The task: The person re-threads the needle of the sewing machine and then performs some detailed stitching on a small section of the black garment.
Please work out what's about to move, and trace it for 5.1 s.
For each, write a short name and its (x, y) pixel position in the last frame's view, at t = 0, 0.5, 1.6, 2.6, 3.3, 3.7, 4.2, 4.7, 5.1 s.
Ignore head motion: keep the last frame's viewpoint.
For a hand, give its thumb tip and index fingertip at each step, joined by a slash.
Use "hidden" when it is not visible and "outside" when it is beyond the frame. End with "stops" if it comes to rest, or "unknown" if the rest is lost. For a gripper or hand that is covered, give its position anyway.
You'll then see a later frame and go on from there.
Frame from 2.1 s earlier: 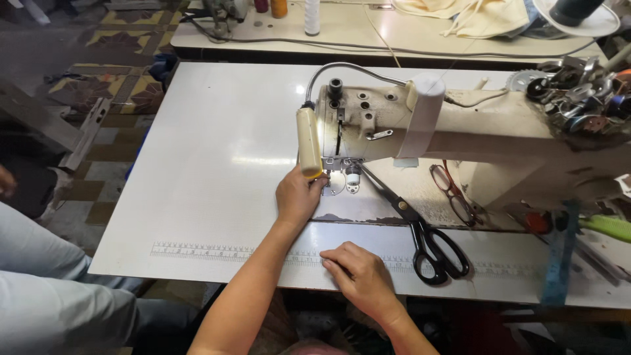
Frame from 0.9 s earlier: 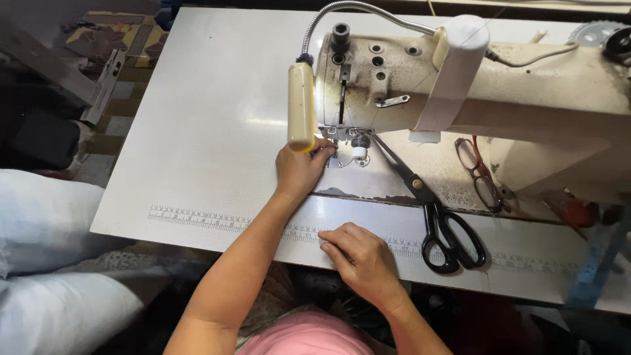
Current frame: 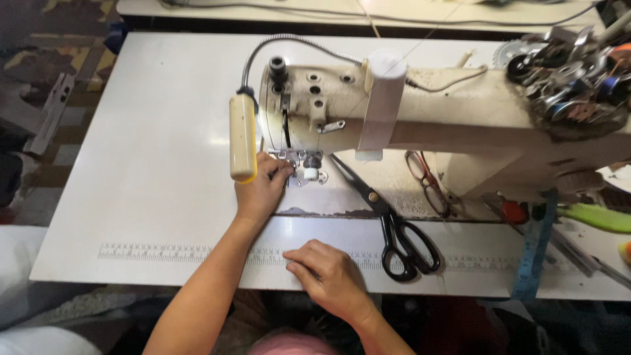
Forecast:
black tailor scissors: (381, 207) (381, 207) (381, 207) (381, 207) (381, 207) (381, 207) (381, 207) (381, 207) (384, 219)
green leaf-print fabric scrap: hidden hidden hidden (332, 350) (332, 350) outside outside (244, 331) (226, 335)
thin sewing thread: (293, 167) (290, 168) (285, 177) (283, 179) (283, 180) (279, 182) (250, 218) (203, 276) (203, 276)
left hand: (290, 168)/(288, 168) (290, 169)/(288, 168) (288, 174)/(287, 170) (284, 173)/(284, 170) (284, 172)/(282, 169) (281, 174)/(279, 171) (263, 201)/(243, 174) (293, 323)/(285, 283) (266, 314)/(269, 270)
right hand: (289, 265)/(284, 258) (288, 261)/(283, 255) (304, 277)/(298, 268) outside outside (370, 340)/(377, 332) outside/(442, 351) (360, 271)/(362, 258) (385, 277)/(392, 242)

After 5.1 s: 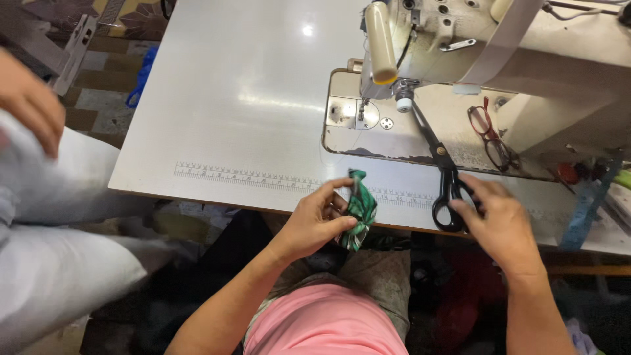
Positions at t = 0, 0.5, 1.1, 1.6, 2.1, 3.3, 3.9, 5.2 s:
black tailor scissors: (445, 162) (455, 205) (398, 278) (388, 277) (387, 275) (483, 190) (480, 165) (480, 165)
green leaf-print fabric scrap: (359, 210) (339, 221) (337, 217) (339, 227) (341, 229) (352, 213) (423, 190) (438, 150)
thin sewing thread: (327, 158) (327, 158) (327, 158) (327, 158) (327, 158) hidden hidden (425, 190)
left hand: (353, 222)/(354, 186) (330, 220)/(342, 203) (335, 233)/(346, 194) (332, 243)/(343, 211) (338, 249)/(354, 210) (352, 217)/(352, 202) (388, 195)/(391, 183) (403, 187)/(395, 198)
right hand: (455, 204)/(463, 176) (462, 257)/(472, 208) (435, 330)/(411, 285) (440, 336)/(397, 279) (438, 334)/(397, 276) (479, 241)/(501, 229) (433, 192)/(429, 181) (417, 207)/(416, 208)

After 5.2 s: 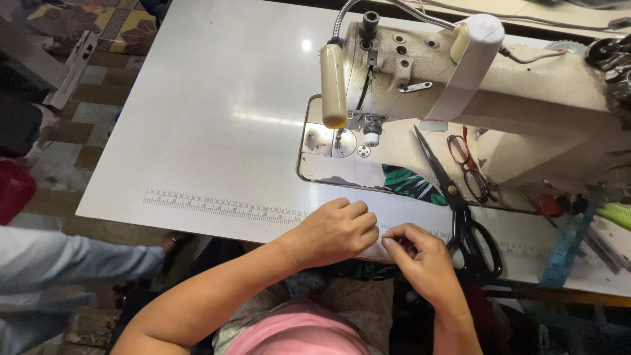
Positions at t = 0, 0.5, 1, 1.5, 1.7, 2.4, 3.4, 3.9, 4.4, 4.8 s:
red-framed eyeglasses: (468, 167) (468, 167) (468, 167) (468, 167) (470, 163) (380, 242) hidden hidden hidden hidden
thin sewing thread: (381, 235) (320, 160) (330, 142) (341, 136) (342, 135) hidden hidden hidden hidden (345, 194)
left hand: (368, 224)/(360, 235) (312, 164)/(314, 166) (327, 145)/(326, 143) (338, 138)/(334, 135) (336, 141)/(334, 136) (356, 237)/(364, 225) (361, 323)/(384, 309) unknown
right hand: (386, 242)/(386, 243) (382, 238)/(379, 236) (377, 231)/(375, 229) (481, 194)/(491, 185) (475, 189)/(487, 183) (406, 241)/(410, 228) (529, 316)/(513, 301) unknown

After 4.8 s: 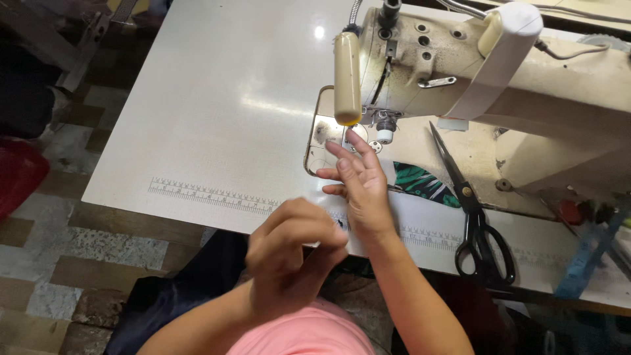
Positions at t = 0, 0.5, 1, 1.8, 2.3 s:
thin sewing thread: (347, 202) (382, 213) (385, 240) (380, 210) (323, 144)
left hand: (341, 238)/(337, 234) (372, 232)/(383, 221) (389, 281)/(394, 280) (367, 213)/(368, 210) (319, 148)/(320, 147)
right hand: (343, 161)/(349, 136) (347, 218)/(342, 212) (345, 156)/(345, 130) (415, 248)/(412, 243) (381, 245)/(377, 240)

